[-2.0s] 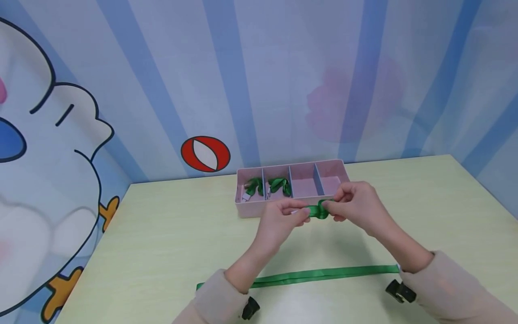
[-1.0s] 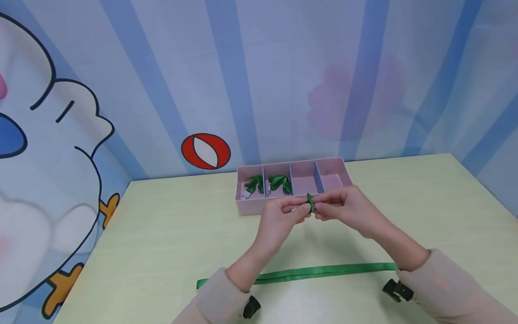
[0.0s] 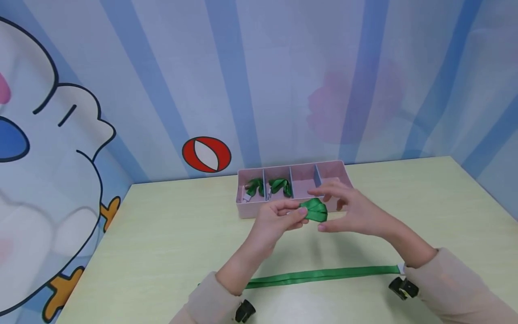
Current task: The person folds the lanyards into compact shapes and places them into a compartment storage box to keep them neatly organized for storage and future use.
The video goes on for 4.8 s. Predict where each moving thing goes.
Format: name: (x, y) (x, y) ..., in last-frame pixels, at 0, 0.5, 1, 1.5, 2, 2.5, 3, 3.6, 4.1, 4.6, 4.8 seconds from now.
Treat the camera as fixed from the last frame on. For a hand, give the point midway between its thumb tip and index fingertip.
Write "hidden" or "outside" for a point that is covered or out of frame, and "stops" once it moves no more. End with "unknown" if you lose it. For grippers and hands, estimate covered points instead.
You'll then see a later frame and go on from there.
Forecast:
green lanyard with white clip: (313, 210) (315, 211) (319, 212) (321, 217) (316, 208) (314, 202) stops
right hand: (308, 206) (313, 212) (315, 218) (319, 223) (313, 208) (311, 197) (312, 195) stops

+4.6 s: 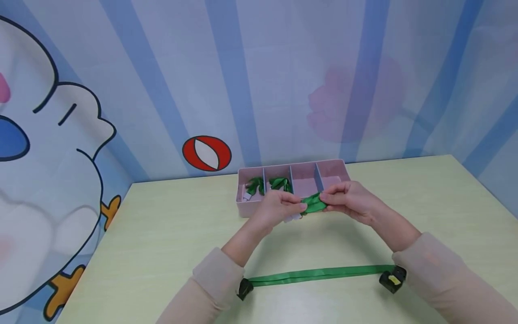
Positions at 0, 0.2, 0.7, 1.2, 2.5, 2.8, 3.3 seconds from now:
green lanyard with white clip: (312, 203) (313, 203) (305, 196) (304, 194) (305, 170) (309, 172) (312, 179)
left hand: (302, 202) (302, 201) (295, 194) (294, 192) (298, 170) (301, 170) (302, 177)
right hand: (315, 193) (315, 193) (334, 171) (341, 171) stops

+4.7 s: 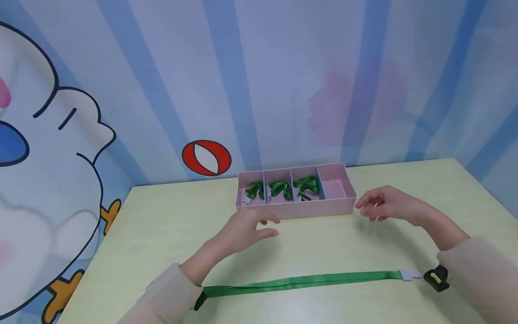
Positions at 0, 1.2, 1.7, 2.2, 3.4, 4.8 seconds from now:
green lanyard with white clip: (308, 281) (308, 284) (307, 281) (307, 268) (308, 232) (304, 220)
left hand: (278, 222) (317, 268) (300, 269) (244, 261) (217, 232) (201, 209)
right hand: (351, 207) (330, 267) (340, 267) (371, 247) (395, 215) (396, 221)

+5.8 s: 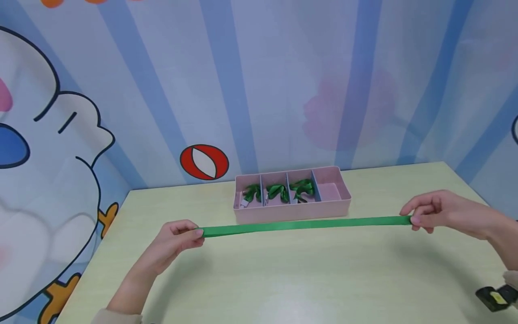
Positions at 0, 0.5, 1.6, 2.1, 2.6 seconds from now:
left hand: (206, 226) (207, 222) (212, 213) (224, 199) unknown
right hand: (394, 213) (394, 214) (392, 189) (378, 179) unknown

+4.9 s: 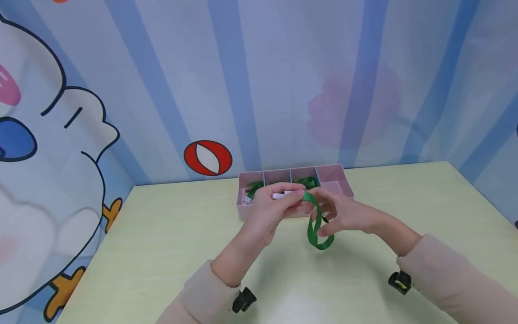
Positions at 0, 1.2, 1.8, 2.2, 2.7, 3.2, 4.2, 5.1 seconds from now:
green lanyard with white clip: (316, 221) (317, 220) (311, 207) (306, 210) (307, 216) (309, 222) (306, 215) (307, 221)
left hand: (299, 189) (267, 209) (260, 205) (257, 205) (262, 210) (264, 208) (269, 203) (298, 205)
right hand: (305, 211) (361, 216) (354, 201) (346, 203) (346, 206) (345, 202) (338, 203) (305, 206)

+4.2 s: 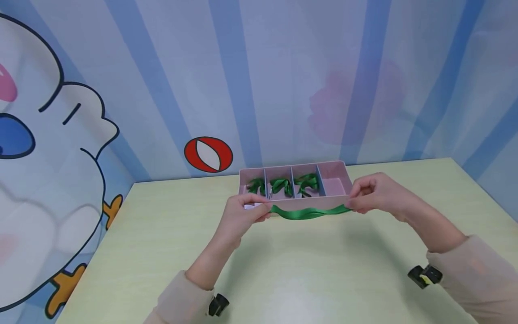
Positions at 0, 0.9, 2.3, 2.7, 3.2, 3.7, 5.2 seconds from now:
green lanyard with white clip: (308, 213) (309, 219) (317, 211) (317, 208) (318, 210) (323, 225) (311, 204)
left hand: (270, 201) (299, 203) (297, 197) (298, 196) (297, 200) (298, 209) (287, 202)
right hand: (340, 201) (307, 204) (310, 201) (316, 205) (322, 210) (333, 228) (323, 196)

